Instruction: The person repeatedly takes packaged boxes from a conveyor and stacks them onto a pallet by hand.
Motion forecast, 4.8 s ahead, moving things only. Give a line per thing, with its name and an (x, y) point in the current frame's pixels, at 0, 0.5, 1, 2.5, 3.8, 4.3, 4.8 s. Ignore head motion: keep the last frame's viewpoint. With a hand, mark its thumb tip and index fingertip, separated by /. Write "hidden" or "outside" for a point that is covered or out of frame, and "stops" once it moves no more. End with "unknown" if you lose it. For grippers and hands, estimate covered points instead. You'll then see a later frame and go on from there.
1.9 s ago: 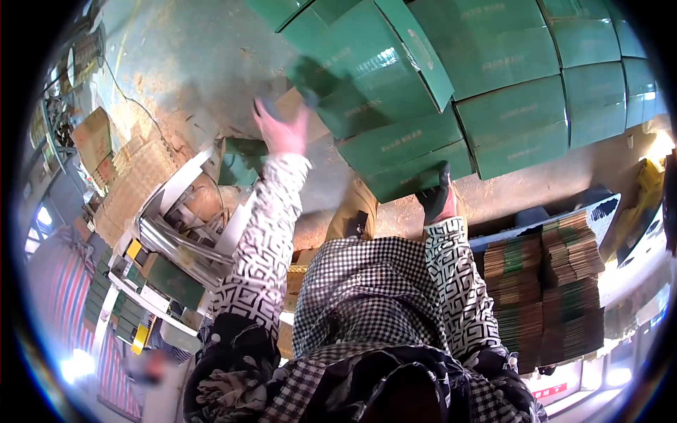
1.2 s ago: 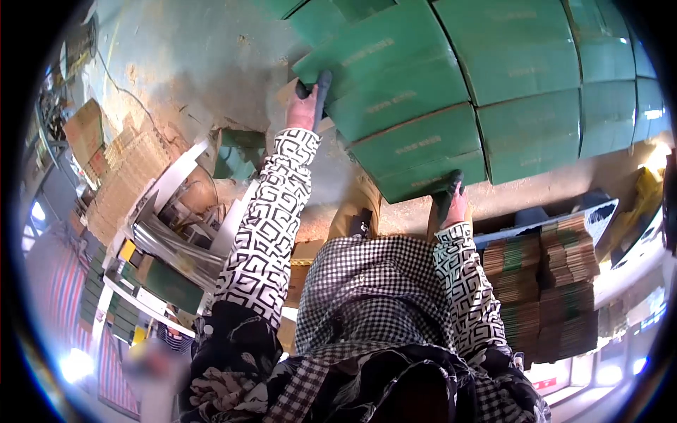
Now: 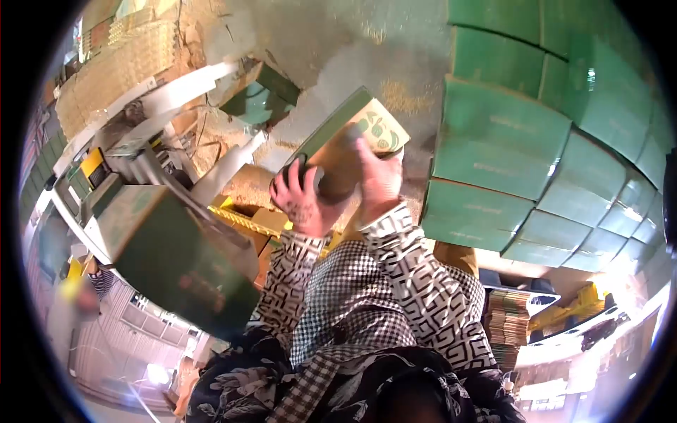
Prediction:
green carton: (344, 143) (501, 12) (512, 37) (488, 24) stops
green carton: hidden hidden (129, 233) (612, 297) (659, 275) (659, 275) (645, 292)
green carton: hidden hidden hidden (133, 299) (606, 200) (617, 228) (631, 219)
green carton: hidden hidden hidden hidden (99, 256) (119, 340) (533, 276)
left hand: (345, 192)/(315, 167) (414, 28)/(363, 4) (375, 68)/(345, 45) (168, 313)/(173, 291) (129, 252)/(139, 247) (145, 314)/(156, 295) (417, 304)/(424, 276)
right hand: (358, 137)/(379, 125) (563, 79)/(568, 69) (526, 77)/(548, 48) (599, 329)/(610, 304) (588, 264)/(625, 258) (594, 252)/(637, 234) (638, 331)/(651, 306)

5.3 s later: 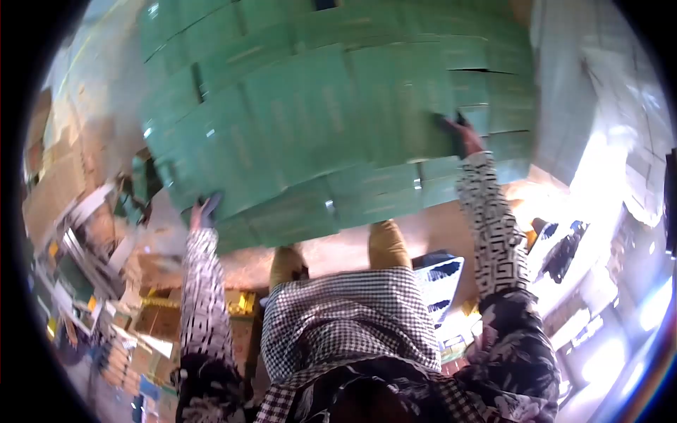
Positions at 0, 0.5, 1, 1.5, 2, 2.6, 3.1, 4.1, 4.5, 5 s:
green carton: (407, 104) (531, 86) (522, 85) (548, 99) stops
green carton: (307, 116) (495, 72) (494, 76) (463, 113) stops
green carton: (217, 153) (382, 64) (396, 70) (383, 101) stops
green carton: hidden hidden hidden (76, 279) (72, 286) (69, 283) (238, 219) (385, 92) stops
green carton: hidden hidden hidden (79, 270) (79, 270) (73, 272) (104, 253) (265, 129) stops
green carton: hidden hidden hidden hidden hidden hidden hidden (65, 297) (65, 297) (109, 291)
left hand: (212, 196)/(207, 186) (337, 127)/(329, 111) (350, 113)/(344, 99) (100, 258)/(74, 267) (81, 311)/(85, 301) (70, 305)/(72, 293) (93, 294)/(98, 282) (125, 265)/(98, 256) (85, 304)/(71, 306) (122, 336)/(108, 316)
right hand: (444, 124)/(446, 117) (550, 108)/(544, 101) (537, 88)/(547, 80) (459, 89)/(469, 72) (80, 271)/(72, 247) (77, 280)/(77, 244) (261, 259)/(261, 243) (301, 183)/(299, 182) (82, 266)/(85, 255) (132, 312)/(126, 275)

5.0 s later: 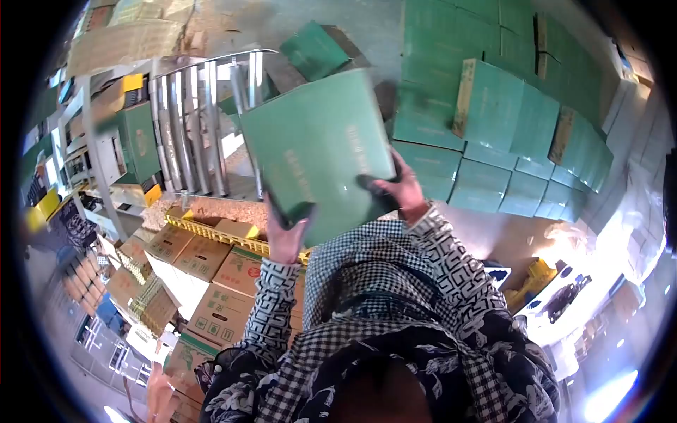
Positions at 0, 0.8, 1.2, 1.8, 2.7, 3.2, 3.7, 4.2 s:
green carton: (317, 153) (431, 88) (450, 88) stops
green carton: (135, 143) (135, 143) (135, 143) (239, 147) (425, 211) (549, 157) (528, 121) (540, 123)
green carton: hidden hidden hidden (126, 149) (174, 140) (456, 110) (472, 104) (472, 104)
left hand: (307, 214)/(273, 185) (408, 101)/(401, 81) (217, 142)/(157, 145) (153, 226)/(168, 214) (159, 171)/(176, 162) (419, 138)/(412, 126) (342, 125)/(339, 127) (335, 133)/(342, 132)
right hand: (369, 185)/(383, 145) (463, 159)/(464, 149) (419, 144)/(419, 130) (294, 159)/(318, 114) (471, 247)/(466, 232) (558, 194)/(553, 185) (528, 155)/(521, 146) (522, 163)/(539, 162)

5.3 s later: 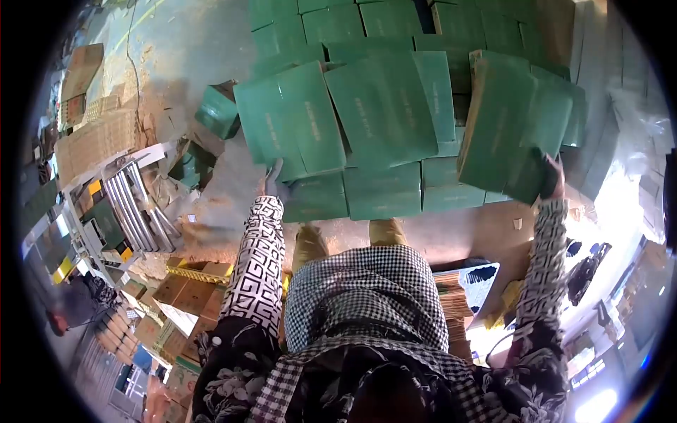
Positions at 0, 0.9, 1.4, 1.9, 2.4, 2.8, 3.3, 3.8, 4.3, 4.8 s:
green carton: (513, 127) (487, 211) (564, 178) stops
green carton: (381, 108) (404, 204) (527, 170) (537, 179) stops
green carton: (291, 122) (331, 200) (494, 166) (487, 163) (479, 182) stops
green carton: hidden hidden hidden hidden (125, 222) (119, 227) (244, 248) (408, 202) (404, 184) (433, 198)
green carton: hidden hidden hidden hidden (109, 230) (109, 230) (118, 226) (336, 214) (337, 193) (375, 199)
left hand: (279, 161)/(282, 158) (274, 235)/(274, 220) (438, 200)/(432, 186) (455, 195)/(446, 176) (163, 220)/(141, 208) (121, 259)/(124, 253) (121, 246)/(130, 235) (316, 240)/(316, 225) (315, 207)/(314, 202) (151, 251)/(129, 247)
right hand: (544, 153)/(535, 147) (507, 219)/(503, 209) (570, 185)/(566, 183) (545, 206)/(534, 207) (415, 214)/(405, 212) (139, 226)/(149, 191) (292, 264)/(296, 256) (412, 234)/(413, 226) (404, 221)/(406, 219) (280, 194)/(287, 183)

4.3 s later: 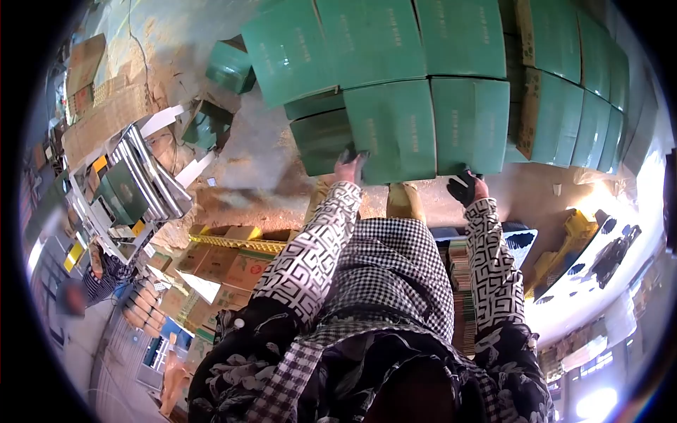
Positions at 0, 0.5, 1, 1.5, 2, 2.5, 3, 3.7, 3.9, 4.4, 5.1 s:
green carton: (469, 125) (507, 143) (507, 143) (507, 143) (512, 136) (527, 141) stops
green carton: (389, 132) (442, 143) stops
green carton: (122, 194) (122, 194) (125, 240) (340, 157) (350, 148) stops
green carton: hidden hidden (126, 197) (126, 197) (126, 197) (126, 197) (183, 189) (527, 206) (596, 205) (645, 187) (645, 186)
green carton: hidden hidden hidden hidden hidden (81, 249) (90, 233) (150, 193) (591, 114) (658, 144) (649, 152)
left hand: (359, 151)/(356, 145) (153, 224)/(126, 223) (138, 274)/(124, 265) (309, 182)/(295, 165) (324, 162)/(306, 151) (142, 215)/(108, 209) (105, 229)/(115, 215) (176, 263)/(185, 244) (528, 160)/(523, 130) (646, 103)/(643, 91) (604, 35)/(600, 16)
right hand: (465, 170)/(466, 168) (320, 129)/(330, 115) (135, 225)/(129, 193) (384, 202)/(397, 180) (519, 132)/(544, 124) (321, 137)/(334, 109) (165, 257)/(161, 198) (560, 296)/(558, 259) (607, 263)/(601, 243) (636, 206)/(634, 199) (603, 181)/(607, 184)

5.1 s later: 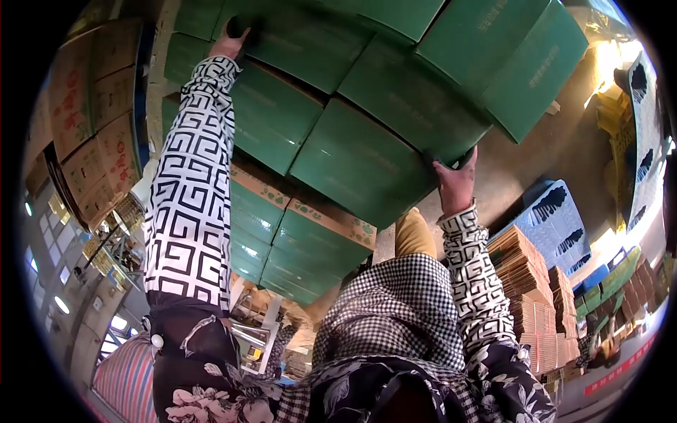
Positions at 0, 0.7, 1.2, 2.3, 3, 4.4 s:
green carton: (270, 116) (278, 122) (293, 118) stops
green carton: (360, 164) (376, 169) (408, 164) stops
green carton: hidden hidden (224, 363) (228, 365) (366, 180) (299, 292)
green carton: hidden hidden (240, 322) (240, 322) (299, 216) (281, 272)
left hand: (249, 29)/(230, 19) (264, 134)/(243, 147) (259, 293)/(239, 286) (286, 358)/(274, 354) (304, 228)/(309, 226) (302, 286)/(292, 283)
right hand: (438, 162)/(470, 138) (415, 210)/(420, 198) (438, 236)/(434, 226) (276, 332)/(266, 310) (390, 205)/(395, 191) (389, 287)/(392, 278)

